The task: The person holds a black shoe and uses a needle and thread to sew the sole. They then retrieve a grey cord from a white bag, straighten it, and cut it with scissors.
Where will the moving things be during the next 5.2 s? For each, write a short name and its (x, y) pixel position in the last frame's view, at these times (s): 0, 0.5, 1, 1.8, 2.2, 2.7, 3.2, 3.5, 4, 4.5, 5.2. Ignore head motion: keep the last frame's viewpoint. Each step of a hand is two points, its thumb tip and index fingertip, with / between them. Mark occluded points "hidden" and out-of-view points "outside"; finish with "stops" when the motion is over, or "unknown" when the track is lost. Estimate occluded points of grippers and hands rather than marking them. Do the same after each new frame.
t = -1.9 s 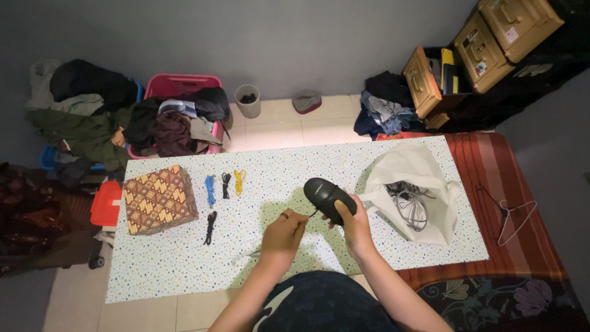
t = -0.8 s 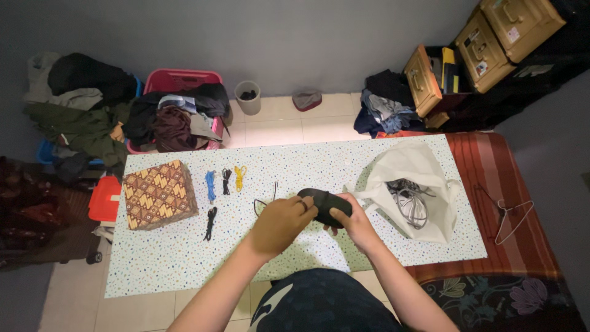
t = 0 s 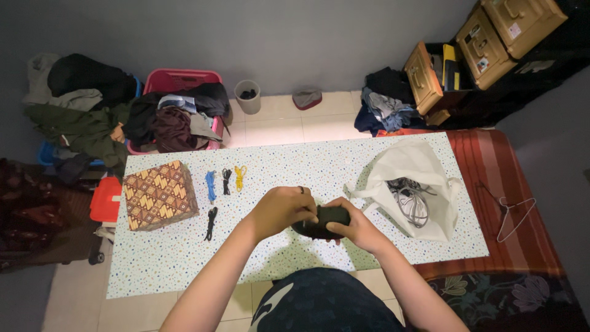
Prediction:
black corded computer mouse (shoe-like): (322, 222) (318, 230) (318, 236) (317, 225) (315, 220) (321, 205) (321, 206) (323, 207) (324, 205) (330, 200) (327, 201)
left hand: (313, 219)/(311, 214) (312, 226)/(314, 220) (313, 216)/(316, 213) (316, 204)/(318, 207) (316, 202)/(320, 203) (320, 221)/(317, 199) (322, 225)/(320, 200) (321, 229)/(321, 205) (322, 224)/(323, 211) (320, 217)/(319, 216) (315, 221)/(317, 216)
right hand: (328, 227)/(326, 212) (328, 233)/(324, 219) (330, 238)/(323, 222) (330, 225)/(324, 216) (332, 217)/(320, 212) (343, 203)/(328, 201) (342, 202)/(326, 200) (344, 204)/(329, 198) (343, 205)/(331, 198) (346, 202)/(339, 197) (344, 200)/(334, 196)

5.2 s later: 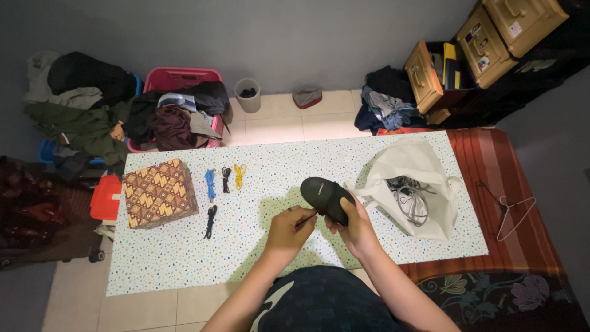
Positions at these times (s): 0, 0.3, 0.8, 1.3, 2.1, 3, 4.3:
black corded computer mouse (shoe-like): (326, 200) (327, 198) (324, 198) (323, 201) (321, 200) (318, 218) (312, 243)
left hand: (314, 220)/(316, 215) (317, 220)/(319, 215) (314, 222)/(314, 219) (311, 222)/(307, 221) (300, 229)/(299, 227) (301, 227)/(303, 226) (305, 229)/(307, 225)
right hand: (344, 199)/(333, 195) (346, 196)/(332, 197) (338, 199)/(331, 195) (336, 201)/(332, 200) (330, 199)/(330, 198) (320, 220)/(321, 208) (321, 247)/(316, 228)

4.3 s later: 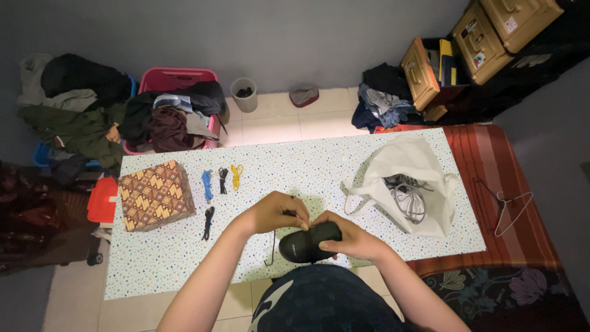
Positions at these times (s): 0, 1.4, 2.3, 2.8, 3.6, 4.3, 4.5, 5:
black corded computer mouse (shoe-like): (311, 243) (308, 246) (313, 221) (322, 210) (324, 202) stops
left hand: (303, 229)/(305, 225) (304, 229)/(306, 226) (304, 208)/(315, 203) (309, 213)/(312, 215) (313, 217)/(313, 215) (316, 219)/(315, 225) (316, 218)/(314, 222) (307, 222)/(307, 218)
right hand: (320, 246)/(314, 227) (323, 246)/(314, 231) (333, 217)/(318, 211) (341, 206)/(326, 204) (342, 200)/(327, 204) (340, 201)/(335, 199) (337, 204)/(337, 200) (332, 204)/(341, 191)

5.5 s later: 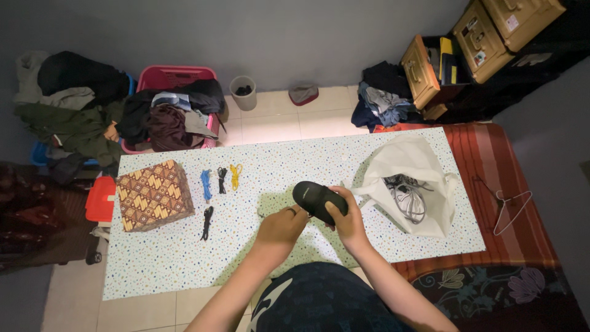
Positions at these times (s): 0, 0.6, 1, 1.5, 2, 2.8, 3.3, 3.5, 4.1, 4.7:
black corded computer mouse (shoe-like): (320, 202) (317, 205) (315, 215) (313, 225) (309, 233) (308, 234) (320, 213) (319, 214) (323, 209) (320, 213)
left hand: (301, 222)/(303, 218) (298, 224)/(305, 218) (297, 220)/(298, 218) (303, 219)/(307, 217) (303, 215)/(305, 211) (304, 213)/(306, 212) (315, 224)/(308, 208) (315, 223)/(311, 210) (316, 223)/(314, 212) (309, 218)/(309, 212)
right hand: (326, 205)/(329, 190) (322, 209)/(324, 193) (316, 218)/(317, 201) (315, 228)/(315, 209) (315, 243)/(315, 215) (316, 241)/(312, 219) (324, 218)/(326, 199) (322, 220)/(325, 201) (324, 222)/(335, 200) (322, 224)/(326, 199)

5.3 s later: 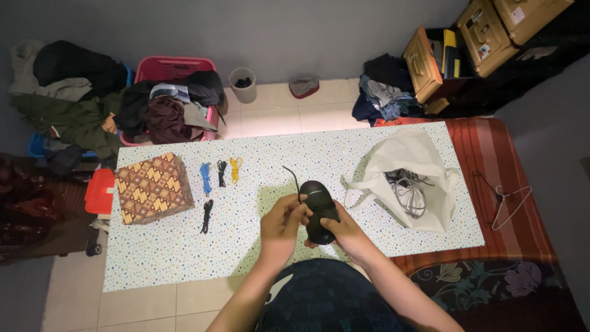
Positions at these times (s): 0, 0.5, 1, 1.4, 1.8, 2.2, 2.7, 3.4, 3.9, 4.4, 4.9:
left hand: (302, 208)/(304, 197) (296, 216)/(301, 205) (293, 213)/(296, 206) (290, 214)/(295, 199) (299, 220)/(313, 202) (305, 224)/(318, 211) (312, 232)/(318, 221) (320, 224)/(318, 216) (318, 230)/(326, 205) (319, 228)/(322, 214) (320, 230)/(317, 219)
right hand: (323, 220)/(317, 205) (326, 214)/(320, 200) (323, 216)/(320, 198) (324, 216)/(324, 196) (322, 218)/(324, 198) (322, 219)/(324, 196) (324, 218)/(326, 198) (322, 220)/(332, 191) stops

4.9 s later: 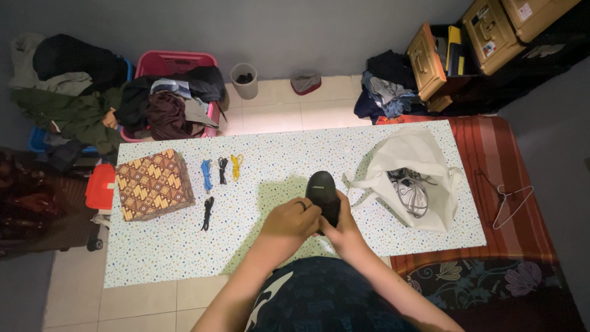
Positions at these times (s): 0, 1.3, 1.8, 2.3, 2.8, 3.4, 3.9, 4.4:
black corded computer mouse (shoe-like): (323, 200) (318, 207) (309, 220) (310, 226) (314, 215) (315, 214) (316, 215) (318, 209)
left hand: (320, 227)/(317, 216) (323, 208)/(325, 203) (312, 184)/(310, 187) (317, 200)/(324, 192) (295, 176)/(304, 174) (276, 171)/(289, 162) (309, 191)/(321, 188) (309, 196)/(315, 187)
right hand: (319, 218)/(331, 190) (312, 225)/(321, 193) (309, 236)/(308, 204) (310, 234)/(307, 210) (317, 224)/(313, 203) (321, 218)/(307, 207) (318, 216)/(308, 204) (318, 216)/(313, 201)

